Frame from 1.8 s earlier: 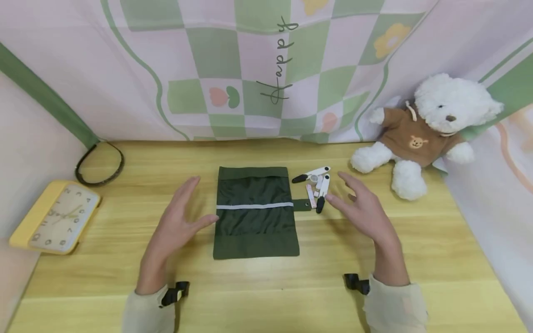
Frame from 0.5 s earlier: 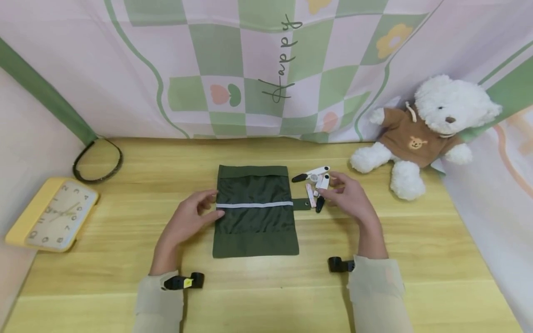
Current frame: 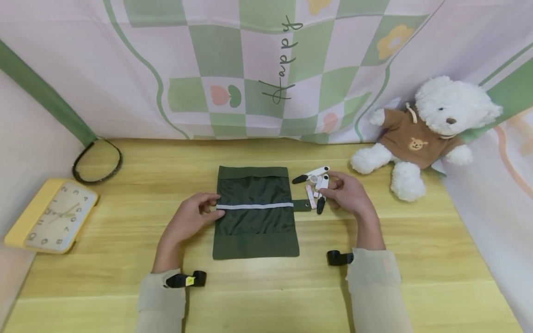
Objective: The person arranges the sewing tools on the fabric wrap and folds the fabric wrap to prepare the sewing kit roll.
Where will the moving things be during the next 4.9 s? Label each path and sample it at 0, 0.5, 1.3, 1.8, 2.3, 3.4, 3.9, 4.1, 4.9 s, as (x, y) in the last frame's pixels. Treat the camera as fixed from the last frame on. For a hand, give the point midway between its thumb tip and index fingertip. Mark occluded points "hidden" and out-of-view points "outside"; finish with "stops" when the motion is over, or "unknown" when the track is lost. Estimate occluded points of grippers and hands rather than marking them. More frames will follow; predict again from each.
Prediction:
white thread snips with black cap: (322, 194) (322, 195) (322, 198) (316, 192) (292, 189) (240, 186) (234, 190) (233, 191) (229, 192)
right hand: (335, 180) (333, 182) (337, 188) (337, 176) (315, 171) (263, 169) (254, 172) (253, 173) (245, 175)

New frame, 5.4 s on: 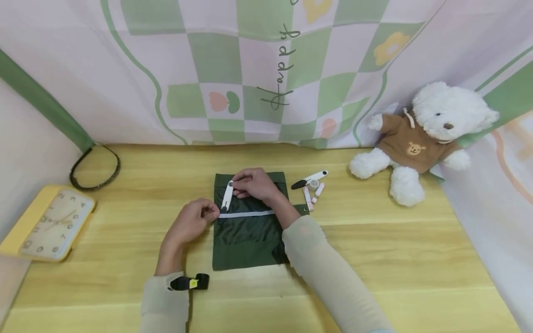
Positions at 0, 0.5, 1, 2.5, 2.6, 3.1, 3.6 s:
white thread snips with black cap: (227, 199) (225, 202) (224, 207) (223, 220) stops
right hand: (243, 182) (240, 185) (237, 187) (235, 198) stops

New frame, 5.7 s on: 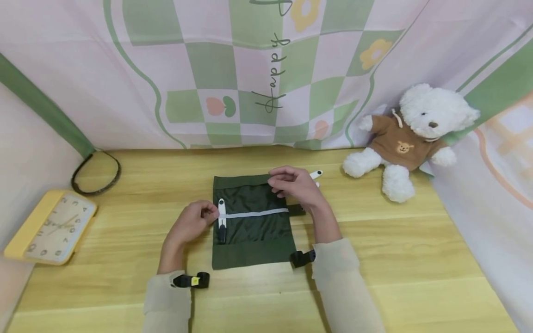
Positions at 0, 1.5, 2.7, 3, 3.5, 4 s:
small beige thread spool: (309, 184) (309, 184) (308, 182) (306, 179) (295, 179) (282, 182)
right hand: (281, 178) (320, 176) (318, 179) (318, 175) (307, 173) (295, 176)

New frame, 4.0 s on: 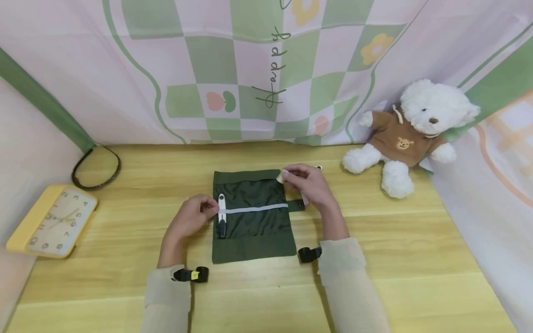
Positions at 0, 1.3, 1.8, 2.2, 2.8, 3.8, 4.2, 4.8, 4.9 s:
small beige thread spool: (281, 178) (244, 194) (239, 197) (237, 199) (234, 201) (233, 202) (234, 205) (234, 212) (234, 212)
left hand: (228, 209) (242, 212) stops
right hand: (295, 172) (254, 190) (250, 194) (249, 194) (246, 196) (244, 199) (246, 200) (245, 204) (245, 204)

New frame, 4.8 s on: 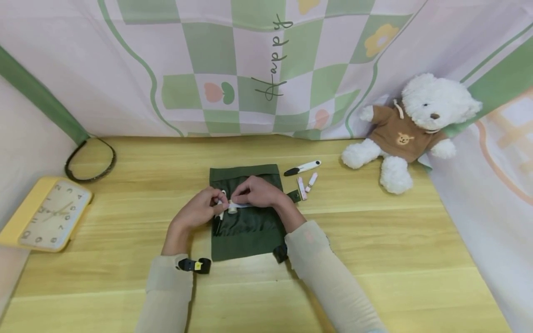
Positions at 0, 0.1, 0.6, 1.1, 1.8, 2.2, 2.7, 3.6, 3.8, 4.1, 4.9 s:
left hand: (238, 205) (238, 206) (238, 205) (239, 205) (238, 206) (238, 206) (239, 206) (239, 207) (239, 203) (249, 200) (255, 205)
right hand: (243, 199) (243, 199) (244, 197) (251, 191) (268, 181) (287, 172) (314, 167) (328, 174) (327, 176) stops

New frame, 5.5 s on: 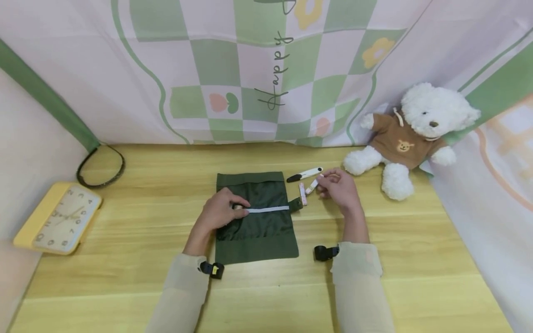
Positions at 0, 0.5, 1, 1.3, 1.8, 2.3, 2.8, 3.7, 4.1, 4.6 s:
small white tube: (313, 185) (295, 181) (286, 182) (281, 185) (274, 188) (264, 192) (257, 197) (253, 200) (251, 205) (252, 207)
right hand: (330, 176) (312, 171) (302, 172) (297, 175) (289, 178) (279, 183) (272, 188) (266, 190) (264, 192) (263, 194)

